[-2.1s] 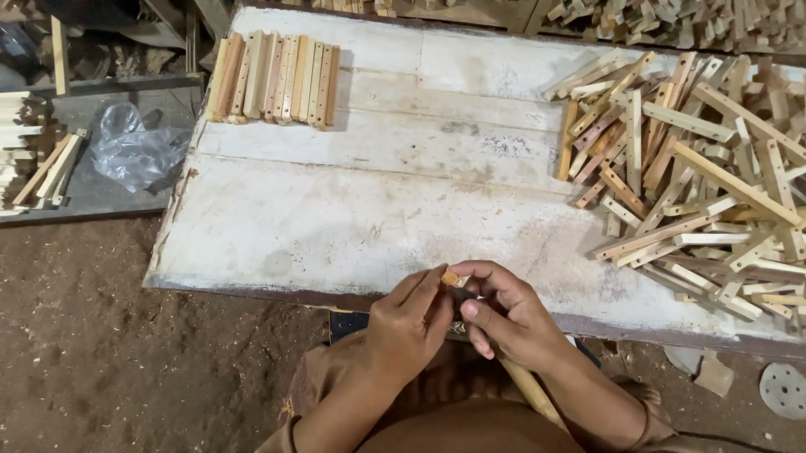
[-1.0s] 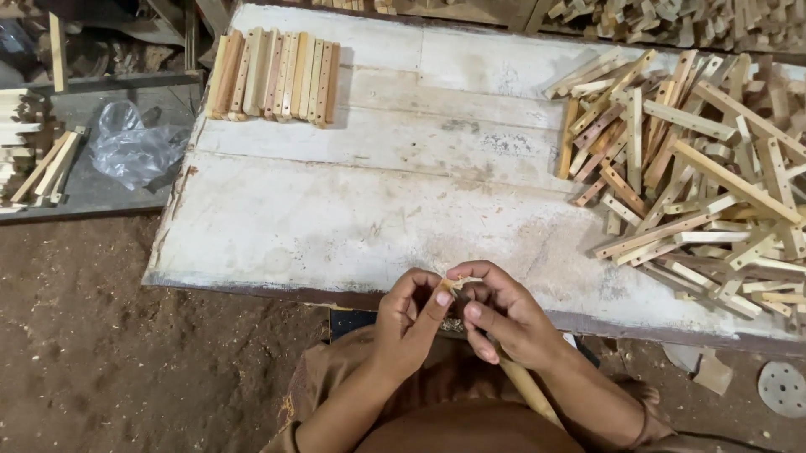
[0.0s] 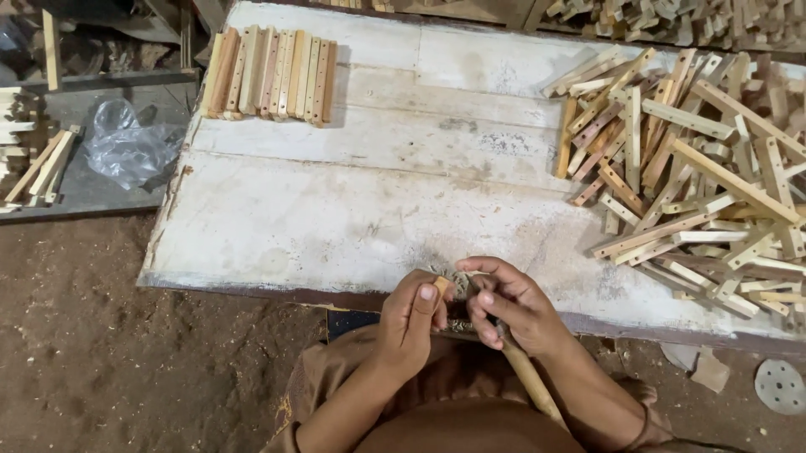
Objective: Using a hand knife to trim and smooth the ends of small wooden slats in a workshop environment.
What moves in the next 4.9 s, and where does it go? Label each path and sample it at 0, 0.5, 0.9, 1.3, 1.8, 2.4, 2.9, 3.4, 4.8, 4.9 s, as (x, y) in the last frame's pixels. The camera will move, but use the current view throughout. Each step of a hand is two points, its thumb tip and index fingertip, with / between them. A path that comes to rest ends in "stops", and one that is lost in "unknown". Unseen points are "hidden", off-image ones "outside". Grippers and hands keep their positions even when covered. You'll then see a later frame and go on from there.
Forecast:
long wooden-handled knife: (516, 357) (508, 367) (510, 370) (523, 351) (506, 375) (512, 360) (510, 363) (510, 367) (477, 242) (465, 218)
small drilled wooden slat: (440, 291) (441, 291) (440, 295) (439, 303) (438, 294) (447, 314) (439, 296) (443, 297) (401, 207) (392, 182)
left hand: (429, 289)/(455, 295) (442, 294)/(452, 291) (442, 297)/(446, 301) (438, 309)/(454, 288) (439, 296)/(436, 291) (451, 317)/(450, 321) (431, 291)/(452, 302) (437, 290)/(449, 300) (398, 255)/(386, 236) (386, 235)/(375, 219)
right hand: (477, 297)/(457, 266) (458, 309)/(439, 281) (461, 312)/(440, 286) (487, 285)/(469, 260) (461, 314)/(442, 280) (467, 296)/(448, 276) (473, 299)/(456, 279) (467, 302)/(451, 284) (415, 178)/(436, 109) (404, 144)/(426, 81)

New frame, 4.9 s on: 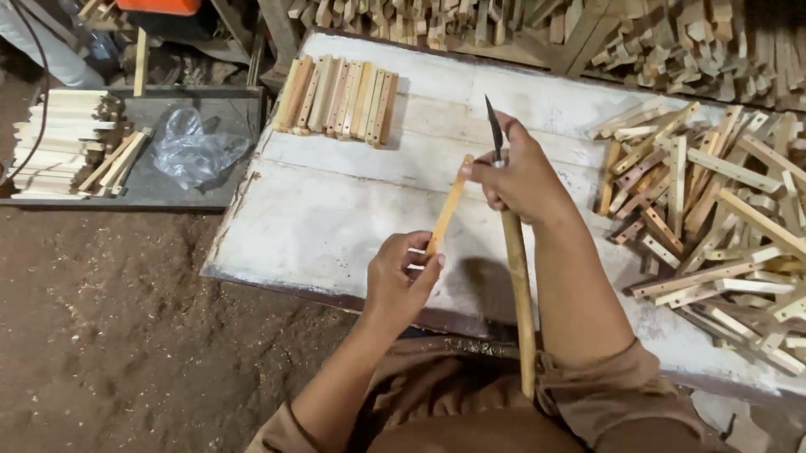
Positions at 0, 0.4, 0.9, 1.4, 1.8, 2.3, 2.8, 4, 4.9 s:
long wooden-handled knife: (515, 245) (444, 162) (480, 182) (687, 374) (682, 398) (597, 383) (599, 372) (554, 398) (560, 405)
small drilled wooden slat: (450, 206) (402, 112) (395, 113) stops
orange drilled wooden slat: (667, 235) (667, 235) (667, 235) (673, 230) (642, 254) (525, 347) (527, 315) (480, 309) (488, 313)
left hand: (441, 254)/(430, 238) (399, 153)/(393, 158) (431, 152)/(408, 155) (656, 234)/(661, 231) (600, 243)/(594, 251) (522, 353)/(519, 346) (512, 358)/(501, 344) (482, 315)/(483, 295) (485, 320)/(488, 302)
right hand: (466, 173)/(489, 120) (415, 96)/(431, 72) (425, 86)/(449, 72) (711, 271)/(655, 242) (712, 298)/(655, 272) (563, 294)/(532, 277) (558, 294)/(551, 276) (503, 333)/(489, 301) (511, 337)/(494, 307)

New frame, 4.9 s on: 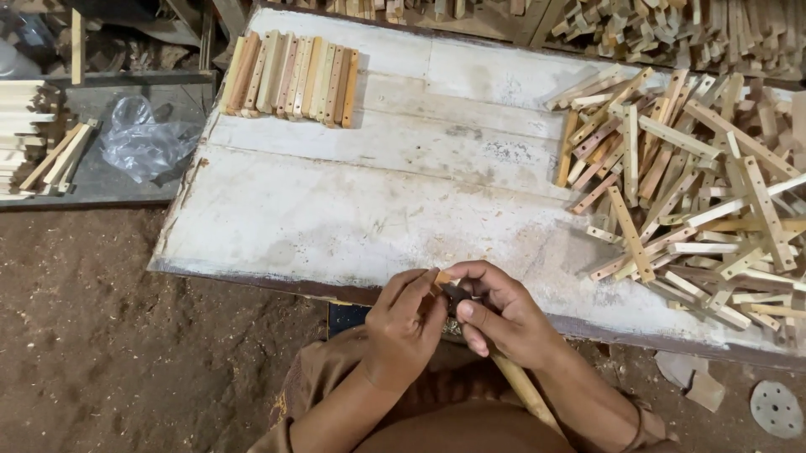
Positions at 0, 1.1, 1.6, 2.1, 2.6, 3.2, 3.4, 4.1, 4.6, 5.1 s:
long wooden-handled knife: (509, 369) (504, 373) (500, 375) (504, 370) (500, 372) (499, 370) (510, 353) (495, 371) (504, 364) (511, 353)
orange drilled wooden slat: (440, 284) (431, 303) (430, 301) (437, 291) (433, 294) (428, 293) (428, 316) (421, 290) (428, 292) (443, 317)
left hand: (435, 291)/(437, 273) (439, 305)/(435, 304) (436, 304)/(427, 301) (434, 296)/(439, 287) (435, 295)/(434, 298) (432, 292)/(428, 299) (440, 313)/(437, 315) (426, 287)/(431, 301) (431, 287)/(442, 303) (446, 320)/(458, 326)
right hand: (461, 306)/(444, 278) (456, 312)/(435, 293) (455, 316)/(432, 294) (463, 311)/(440, 280) (452, 311)/(434, 288) (456, 307)/(437, 285) (473, 281)/(456, 259) (450, 311)/(434, 285) (463, 297)/(443, 277) (466, 281)/(451, 259)

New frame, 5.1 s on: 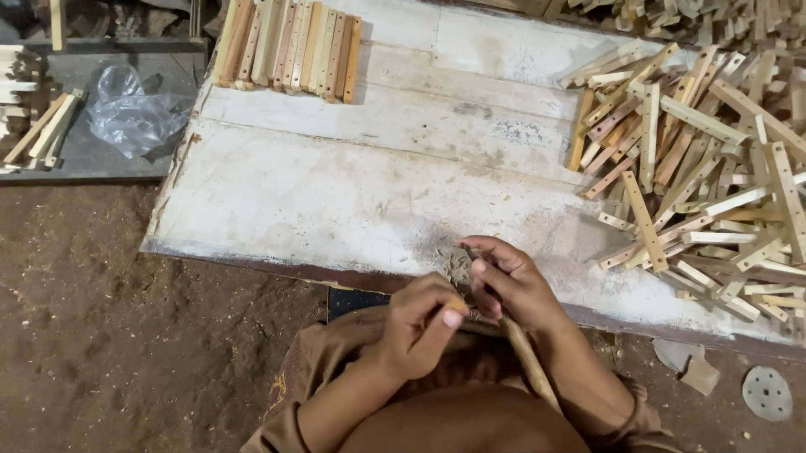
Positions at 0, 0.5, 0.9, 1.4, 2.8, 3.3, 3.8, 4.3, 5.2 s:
long wooden-handled knife: (520, 342) (538, 331) (526, 342) (515, 350) (525, 343) (511, 355) (508, 358) stops
orange drilled wooden slat: (455, 308) (453, 291) (442, 300) (453, 264) (449, 261) (448, 273) (445, 277) (442, 279) (435, 270)
left hand: (456, 310)/(467, 315) (426, 300)/(461, 254) (457, 281)/(455, 248) (451, 277)/(454, 246) (445, 263)/(460, 252) (451, 272)/(448, 277) (449, 278)/(439, 278) (444, 276)/(436, 279) (437, 269)/(441, 272)
right hand: (475, 268)/(459, 244) (490, 268)/(486, 237) (491, 261)/(475, 230) (470, 283)/(460, 254) (493, 274)/(474, 243) (469, 292)/(454, 266) (467, 296)/(450, 272) (470, 292)/(452, 270) (461, 291)/(444, 259)

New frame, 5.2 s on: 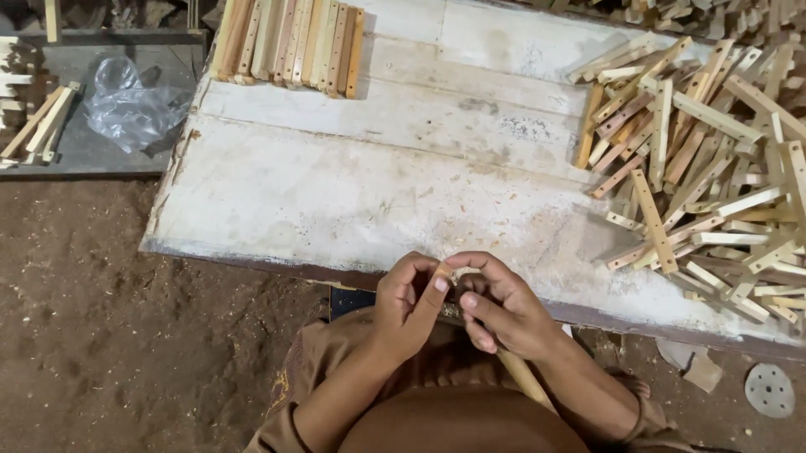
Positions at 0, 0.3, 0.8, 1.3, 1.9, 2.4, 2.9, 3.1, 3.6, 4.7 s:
long wooden-handled knife: (511, 362) (512, 362) (508, 359) (517, 359) (518, 356) (549, 328) (519, 315) (492, 243) (424, 103) (658, 368)
orange drilled wooden slat: (442, 276) (441, 280) (441, 284) (446, 275) (444, 275) (441, 282) (438, 302) (424, 208) (379, 51) (364, 54)
yellow-brown wooden slat: (588, 126) (588, 126) (588, 126) (588, 126) (588, 126) (588, 126) (588, 126) (588, 126) (588, 126) (605, 97)
left hand: (444, 275)/(447, 277) (444, 278)/(440, 289) (444, 280)/(440, 293) (449, 272)/(459, 284) (448, 271)/(452, 288) (446, 283)/(457, 292) (459, 278)/(457, 259) (418, 243)/(420, 228) (380, 101)/(376, 103) (593, 137)/(581, 122)
right hand: (468, 297)/(450, 263) (466, 293)/(446, 271) (464, 295)/(443, 273) (475, 292)/(456, 262) (473, 286)/(454, 265) (523, 237)/(513, 200) (457, 256)/(452, 248) (434, 172)/(436, 164) (389, 27)/(396, 26) (656, 272)/(608, 260)

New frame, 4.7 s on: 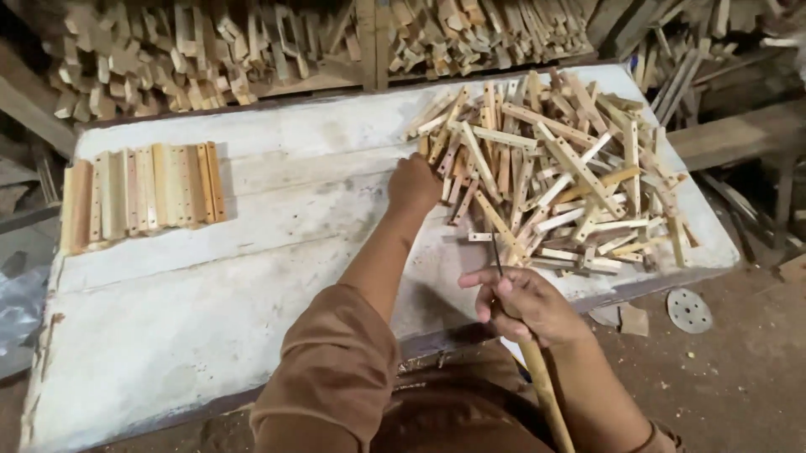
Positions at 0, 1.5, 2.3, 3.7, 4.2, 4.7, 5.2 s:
long wooden-handled knife: (533, 356) (423, 404) (425, 402) (433, 398) (435, 399) (436, 404) (444, 387)
yellow-brown wooden slat: (423, 148) (333, 343) (337, 344) (334, 352) (336, 350) (345, 349) (341, 357)
left hand: (433, 178)/(422, 169) (344, 352)/(332, 324) (349, 351)/(333, 327) (351, 356)/(337, 331) (353, 355)/(335, 331) (360, 354)/(345, 331) (354, 359)/(366, 352)
right hand: (499, 278)/(468, 280) (361, 355)/(344, 325) (367, 354)/(345, 326) (378, 351)/(352, 320) (380, 352)/(354, 325) (382, 355)/(358, 328) (397, 329)/(375, 311)

